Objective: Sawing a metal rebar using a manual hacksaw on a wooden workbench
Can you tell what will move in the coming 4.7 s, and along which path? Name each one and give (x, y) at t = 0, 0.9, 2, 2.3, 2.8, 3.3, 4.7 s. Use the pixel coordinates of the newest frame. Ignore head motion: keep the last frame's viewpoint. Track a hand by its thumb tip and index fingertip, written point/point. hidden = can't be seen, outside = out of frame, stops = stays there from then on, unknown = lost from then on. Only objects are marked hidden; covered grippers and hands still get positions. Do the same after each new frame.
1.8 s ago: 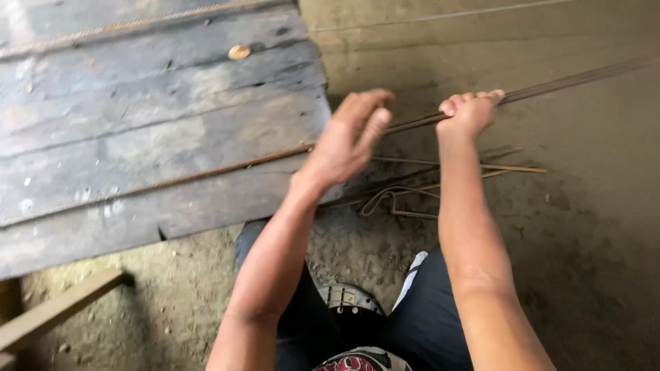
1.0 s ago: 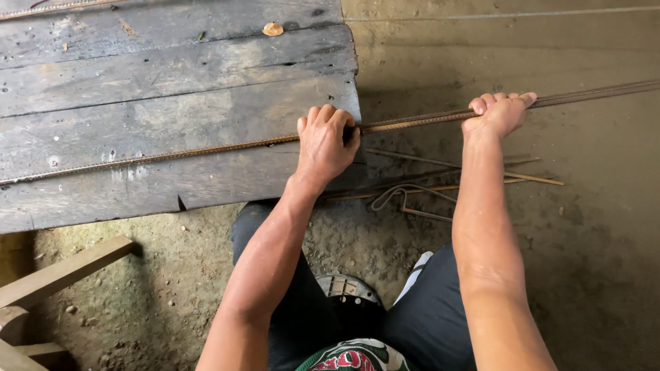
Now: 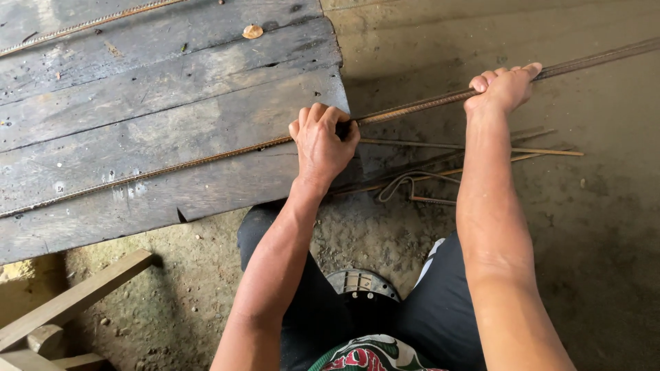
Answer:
long ribbed steel rebar: (330, 129) (355, 120) (358, 119) (356, 117) (362, 119) (365, 114) (367, 120)
hacksaw with bent rebar frame: (423, 188) (423, 188) (423, 188) (423, 188) (446, 193) (449, 203) (449, 185)
short dark rebar piece: (516, 80) (513, 115) (474, 225) (476, 206) hidden hidden hidden
bunch of short rebar pieces: (445, 163) (445, 163) (445, 163) (445, 163) (445, 163) (445, 163) (461, 161)
right hand: (539, 66)/(516, 84) (552, 94)/(520, 93) (446, 222)/(435, 228) (446, 205)/(432, 210) (409, 181)/(415, 183) (410, 195)/(414, 209) (412, 179)/(418, 159)

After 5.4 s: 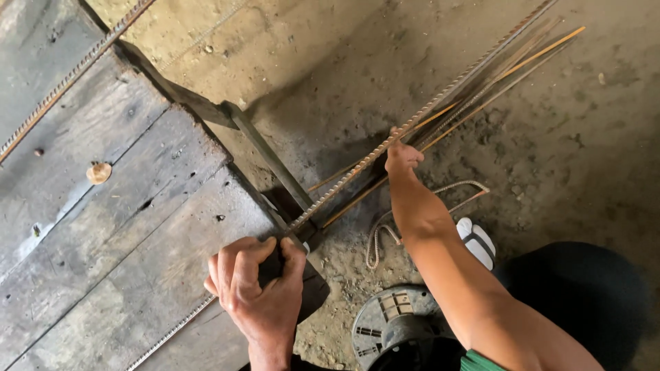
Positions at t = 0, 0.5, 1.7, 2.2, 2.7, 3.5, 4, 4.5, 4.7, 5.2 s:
long ribbed steel rebar: (291, 229) (285, 232) (332, 186) (330, 183) (333, 170) (279, 236) (281, 227) (269, 232) (278, 226) (274, 235)
hacksaw with bent rebar frame: (445, 201) (445, 201) (445, 201) (445, 201) (445, 201) (417, 243) (426, 241) (470, 360) outside outside
bunch of short rebar pieces: (443, 118) (447, 140) (570, 60) outside (658, 88) stops
left hand: (278, 242)/(278, 251) (275, 244)/(275, 251) (273, 245)/(263, 247) (261, 261)/(247, 255) (265, 241)/(258, 240) (281, 253)/(268, 263) (275, 245)/(264, 252) (267, 246)/(253, 251) (272, 242)/(257, 248) (276, 245)/(258, 251)
right hand: (395, 129)/(418, 159) (412, 163)/(417, 170) (573, 96)/(594, 94) outside (566, 127)/(559, 126) (360, 243)/(373, 236) (364, 246)/(369, 251) (432, 249)/(430, 247) (457, 307)/(450, 311) outside

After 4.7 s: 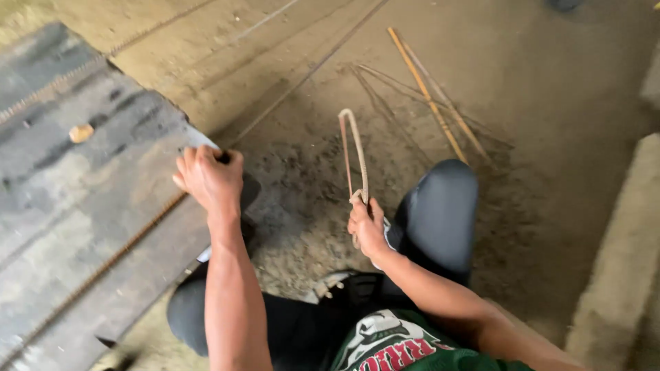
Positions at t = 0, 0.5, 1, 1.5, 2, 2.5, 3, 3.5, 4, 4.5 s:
long ribbed steel rebar: (233, 144) (231, 147) (234, 149) (233, 143) (243, 135) (243, 136) (231, 144) (233, 146) (231, 146) (228, 150)
hacksaw with bent rebar frame: (354, 165) (354, 180) (284, 164) (271, 174) (228, 140) (248, 156) (263, 157) (263, 153) (323, 133) (304, 173)
right hand: (356, 200)/(354, 206) (382, 238)/(383, 270) (337, 222)/(348, 236) (333, 229)/(339, 239) (294, 200)/(300, 209) (305, 208)/(317, 225) (320, 211)/(320, 223) (314, 204)/(314, 223) (331, 208)/(330, 228) (308, 217)/(314, 223)

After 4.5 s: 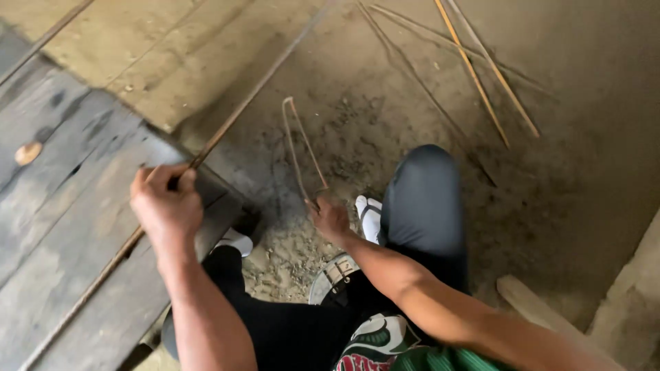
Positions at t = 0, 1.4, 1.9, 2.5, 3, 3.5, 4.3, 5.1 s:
long ribbed steel rebar: (198, 160) hidden hidden (223, 141) (192, 162) (186, 162) (248, 101) (289, 70)
hacksaw with bent rebar frame: (304, 153) (312, 185) stops
short rusty rebar piece: (493, 64) (493, 64) (485, 42) (446, 50) (475, 64) (305, 58) outside outside
right hand: (308, 207)/(316, 213) (488, 116)/(510, 108) (495, 108)/(496, 115) (445, 181)/(442, 201) outside/(537, 13) (335, 44)/(316, 57) outside/(346, 21) outside

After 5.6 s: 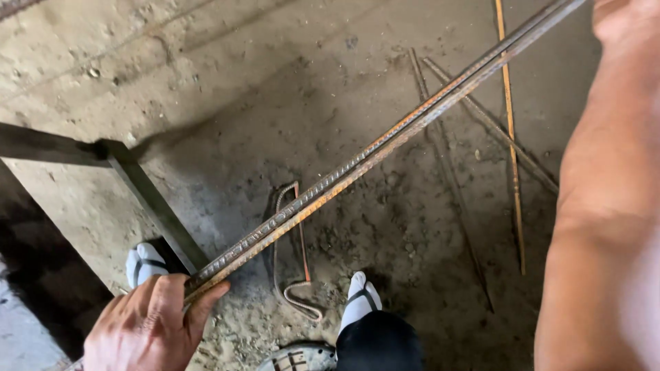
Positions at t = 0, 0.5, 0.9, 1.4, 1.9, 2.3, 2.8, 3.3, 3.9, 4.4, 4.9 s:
long ribbed steel rebar: (284, 214) (290, 216) (290, 214) (214, 271) (141, 304) (120, 294) (142, 279) (136, 277) (158, 254) (120, 324) (107, 343)
short rusty rebar piece: (402, 139) (419, 127) (419, 126) (333, 191) (337, 218) (355, 180) (328, 189) (323, 196) (337, 181) (328, 191) (321, 205)
left hand: (224, 286)/(179, 296) (225, 284)/(182, 304) (223, 279)/(178, 309) (234, 285)/(179, 309) (233, 276)/(204, 278) outside outside outside outside outside outside

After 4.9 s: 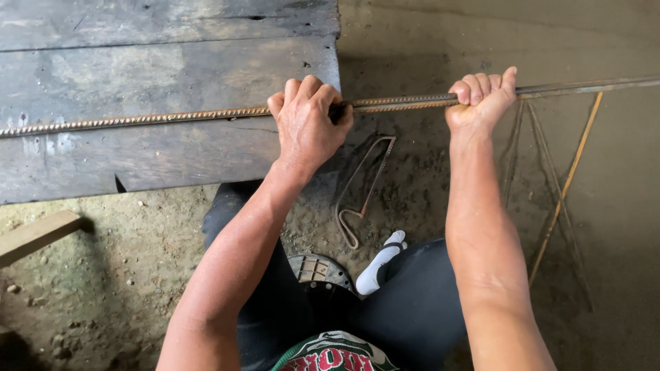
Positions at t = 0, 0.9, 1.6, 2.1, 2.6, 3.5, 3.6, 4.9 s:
hacksaw with bent rebar frame: (363, 185) (363, 185) (363, 185) (363, 185) (363, 185) (368, 178) (378, 178) (366, 141)
short rusty rebar piece: (510, 95) (495, 230) (496, 202) (538, 188) (517, 187) (527, 194) stops
right hand: (516, 67)/(495, 98) (421, 214)/(443, 215) (455, 213)/(445, 220) (511, 208)/(509, 222) (488, 226)/(481, 227) (344, 219)/(352, 216) (356, 222)/(364, 218) (378, 243)/(364, 235)

